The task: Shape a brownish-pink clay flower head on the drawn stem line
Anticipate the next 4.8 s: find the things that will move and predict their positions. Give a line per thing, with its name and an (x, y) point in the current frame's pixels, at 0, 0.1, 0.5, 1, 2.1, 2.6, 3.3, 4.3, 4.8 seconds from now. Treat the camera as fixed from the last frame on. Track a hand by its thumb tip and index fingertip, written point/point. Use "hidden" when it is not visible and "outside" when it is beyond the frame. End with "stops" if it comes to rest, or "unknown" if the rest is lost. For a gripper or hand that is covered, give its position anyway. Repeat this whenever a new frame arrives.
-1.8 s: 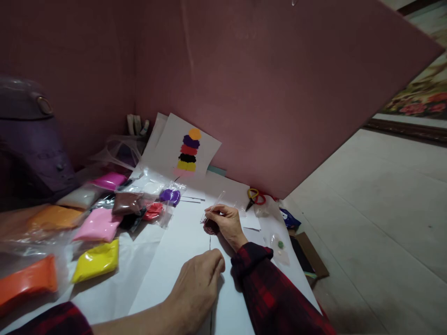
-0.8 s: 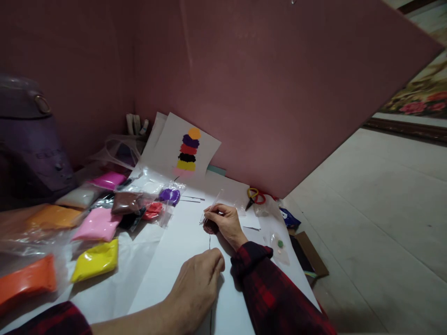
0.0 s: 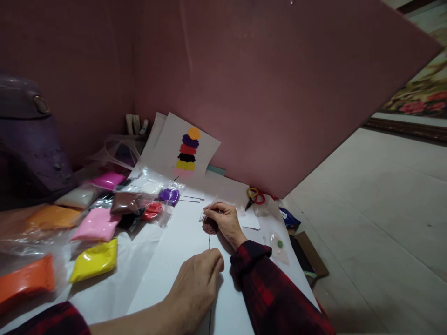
clear plastic pronged sculpting tool: (210, 205) (210, 204) (211, 202) (218, 198) (232, 207) (229, 210) (227, 212) (228, 211) (230, 210)
right hand: (204, 211)/(207, 214) (204, 211)/(207, 214) (205, 208)/(209, 214) (216, 201)/(217, 204) (228, 210)/(230, 216) (225, 214)/(228, 220) (222, 217)/(224, 223) (225, 216)/(227, 224) (228, 214)/(229, 221)

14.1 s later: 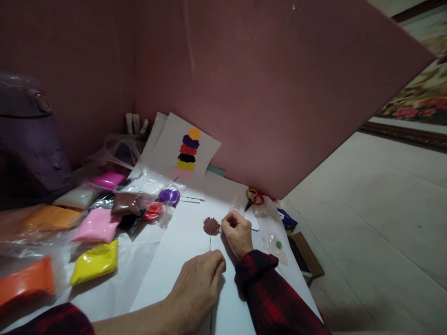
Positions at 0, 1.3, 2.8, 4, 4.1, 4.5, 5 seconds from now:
right hand: (224, 220)/(227, 227) (224, 220)/(228, 228) (224, 221)/(227, 228) (233, 213)/(234, 221) (232, 214)/(234, 222) (229, 217)/(231, 224) (225, 217)/(228, 223)

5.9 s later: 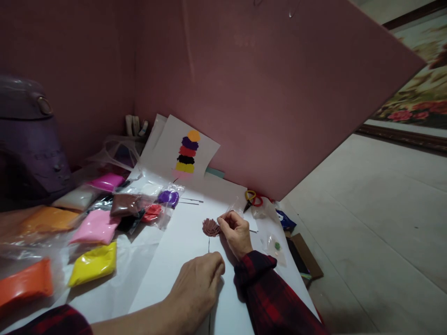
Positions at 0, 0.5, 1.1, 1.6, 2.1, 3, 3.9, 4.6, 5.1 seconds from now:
clear plastic pronged sculpting tool: (224, 214) (222, 215) (222, 216) (221, 216) (221, 216) (222, 216) (221, 217) (222, 217) (214, 221)
left hand: (218, 266)/(217, 280) (218, 266)/(217, 280) (218, 265)/(218, 281) (219, 263)/(217, 278) (218, 262)/(218, 278) (218, 263)/(219, 277) (217, 245)/(213, 266) (210, 238)/(218, 247) (213, 224)/(214, 226)

